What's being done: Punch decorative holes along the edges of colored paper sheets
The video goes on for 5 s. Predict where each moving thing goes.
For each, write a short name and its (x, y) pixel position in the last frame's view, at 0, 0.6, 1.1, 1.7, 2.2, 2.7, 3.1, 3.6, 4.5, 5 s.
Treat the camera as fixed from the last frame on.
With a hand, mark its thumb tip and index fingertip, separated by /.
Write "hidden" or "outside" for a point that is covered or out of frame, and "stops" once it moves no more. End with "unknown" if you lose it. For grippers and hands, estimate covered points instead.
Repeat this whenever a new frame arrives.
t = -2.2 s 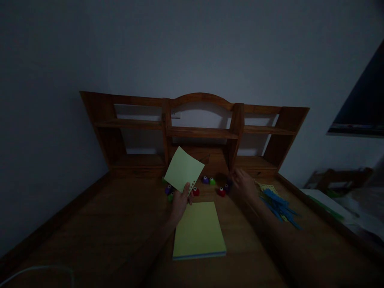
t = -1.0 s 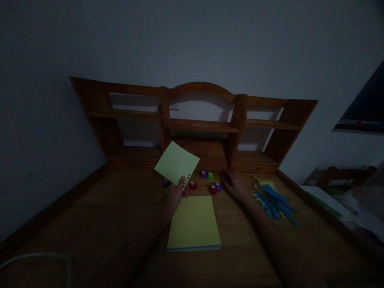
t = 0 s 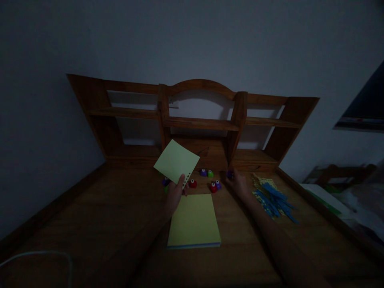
yellow paper sheet with punched edge: (176, 162) (177, 162) (177, 163) (189, 161) (195, 162) (196, 163) (196, 164) (199, 165) (201, 167) (201, 168)
purple craft punch: (230, 174) (228, 173) (226, 171) (206, 184) stops
left hand: (184, 176)/(187, 184) (184, 176)/(188, 184) (185, 176)/(188, 184) (194, 180)/(194, 190) (196, 183)/(194, 194) (196, 183)/(193, 195) (196, 183)/(194, 194) (197, 185)/(194, 195) (198, 187)/(197, 192) (200, 188)/(198, 195)
right hand: (227, 178)/(229, 172) (226, 176)/(228, 170) (226, 176)/(228, 170) (205, 192)/(206, 181) (205, 194)/(206, 184) (205, 193)/(206, 184) (205, 194)/(205, 184) (206, 192)/(206, 185) (207, 187)/(207, 187) (208, 187)/(210, 187)

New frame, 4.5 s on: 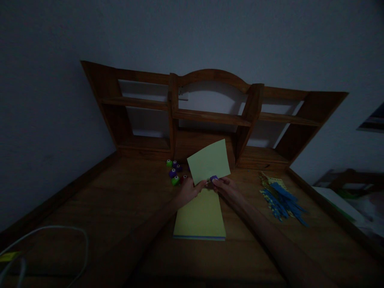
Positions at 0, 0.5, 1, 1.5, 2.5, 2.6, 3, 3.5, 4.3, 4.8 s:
yellow paper sheet with punched edge: (209, 162) (209, 162) (205, 164) (204, 162) (190, 154) (190, 156) (190, 155) (191, 155) (197, 160) (195, 160)
left hand: (205, 182)/(204, 186) (207, 183)/(204, 189) (206, 180)/(207, 185) (205, 180)/(204, 183) (196, 170)/(197, 178) (196, 170)/(197, 179) (196, 170)/(197, 180) (199, 173)/(201, 180) (212, 184)/(206, 180) unknown
right hand: (214, 182)/(214, 182) (215, 182)/(217, 182) (215, 183)/(214, 182) (214, 183)/(212, 180) (222, 175)/(217, 173) (225, 175)/(219, 173) (224, 178)/(218, 178) (223, 179)/(219, 177) (220, 183)/(218, 180) (219, 184)/(217, 181)

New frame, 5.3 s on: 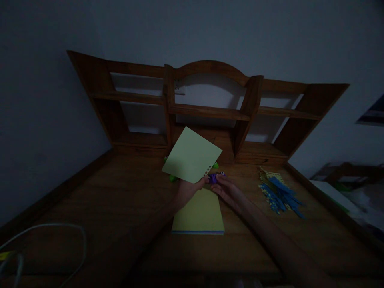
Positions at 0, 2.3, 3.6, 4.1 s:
purple craft punch: (212, 178) (227, 171) (219, 178) (220, 178)
left hand: (208, 177)/(204, 179) (199, 171)/(198, 179) stops
right hand: (217, 178)/(215, 177) (223, 174)/(229, 171) (217, 181)/(215, 172) (217, 182)/(216, 173)

